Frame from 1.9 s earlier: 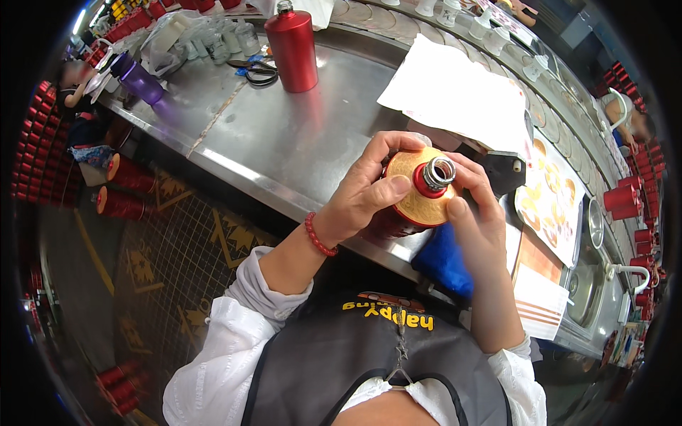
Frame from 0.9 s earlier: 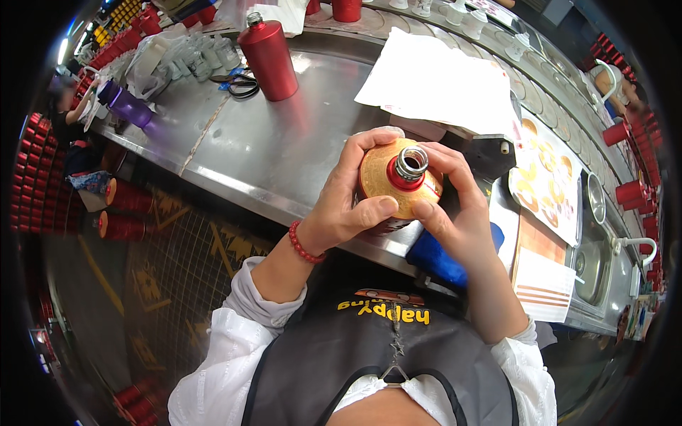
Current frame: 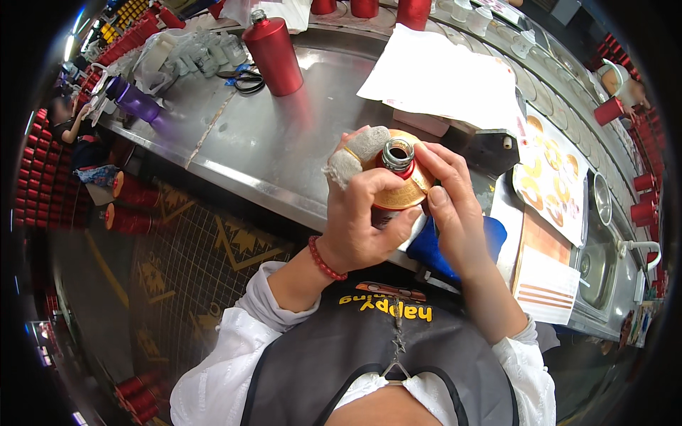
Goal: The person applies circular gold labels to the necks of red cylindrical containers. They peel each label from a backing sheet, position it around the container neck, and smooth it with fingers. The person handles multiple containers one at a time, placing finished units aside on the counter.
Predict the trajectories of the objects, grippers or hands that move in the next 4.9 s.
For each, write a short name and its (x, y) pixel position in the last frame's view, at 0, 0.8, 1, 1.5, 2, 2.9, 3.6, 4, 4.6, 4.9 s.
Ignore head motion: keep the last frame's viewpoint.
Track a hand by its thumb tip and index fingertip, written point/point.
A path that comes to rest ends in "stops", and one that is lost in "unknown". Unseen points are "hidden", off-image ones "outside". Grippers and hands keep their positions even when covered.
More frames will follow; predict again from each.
left hand: (408, 206)/(392, 177) (393, 211)/(397, 192) (392, 201)/(383, 172) (397, 211)/(391, 197) (395, 204)/(390, 181) (398, 187)/(375, 148) (375, 173)/(396, 143) (369, 152)/(394, 131) (379, 172)/(397, 134) (389, 190)/(397, 134)
right hand: (431, 189)/(417, 150) (440, 185)/(421, 153) (440, 185)/(420, 155) (422, 179)/(427, 154) (437, 178)/(423, 155) (435, 181)/(422, 155) (416, 190)/(422, 152) stops

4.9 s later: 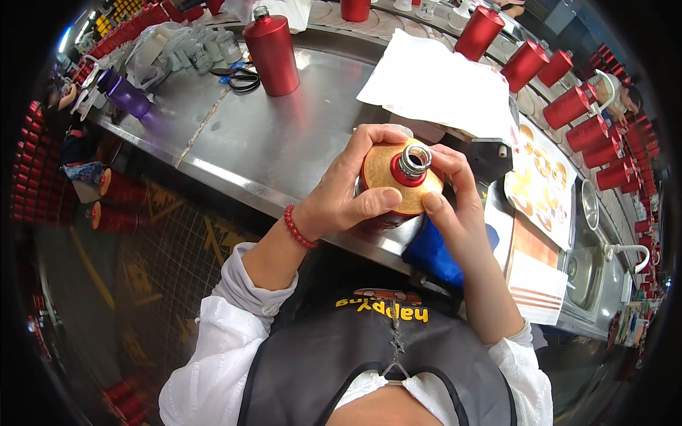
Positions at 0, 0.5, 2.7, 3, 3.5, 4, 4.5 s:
green scraper card: hidden (484, 187) (492, 216) (505, 240) (497, 259) (506, 228) (499, 200)
left hand: (395, 194)/(402, 139) (409, 229)/(376, 132) unknown
right hand: (420, 198)/(426, 155) (478, 195)/(482, 167) (500, 207)/(495, 193) (512, 235)/(506, 218) (505, 256)/(500, 234) (511, 223)/(510, 199) (502, 192)/(497, 172)

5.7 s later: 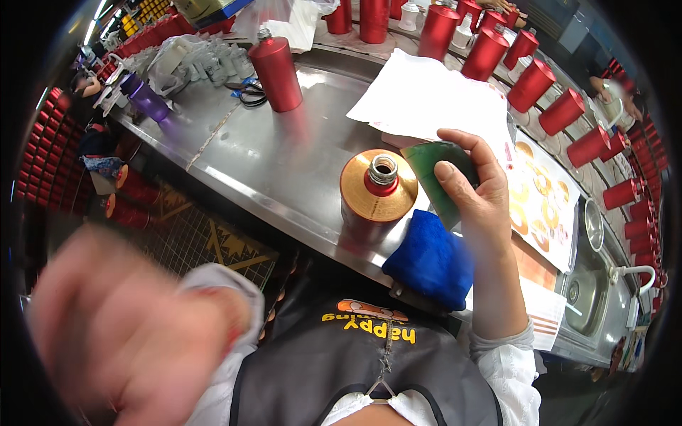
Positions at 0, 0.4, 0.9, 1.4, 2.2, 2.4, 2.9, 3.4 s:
red bottle with gold ring label: (376, 195) (381, 189) (373, 186) (368, 186) (357, 172) (358, 169) (356, 163) (362, 172)
green scraper card: (439, 176) (424, 161) (421, 132) (396, 144) (382, 171) (379, 176) (375, 180) (440, 207)
right hand: (443, 166)/(444, 137) (427, 144)/(427, 121) (408, 133)/(407, 110) (403, 129)/(402, 109) (396, 200)/(388, 185) (393, 207)/(385, 191) (391, 197)/(377, 181) (439, 201)/(442, 189)

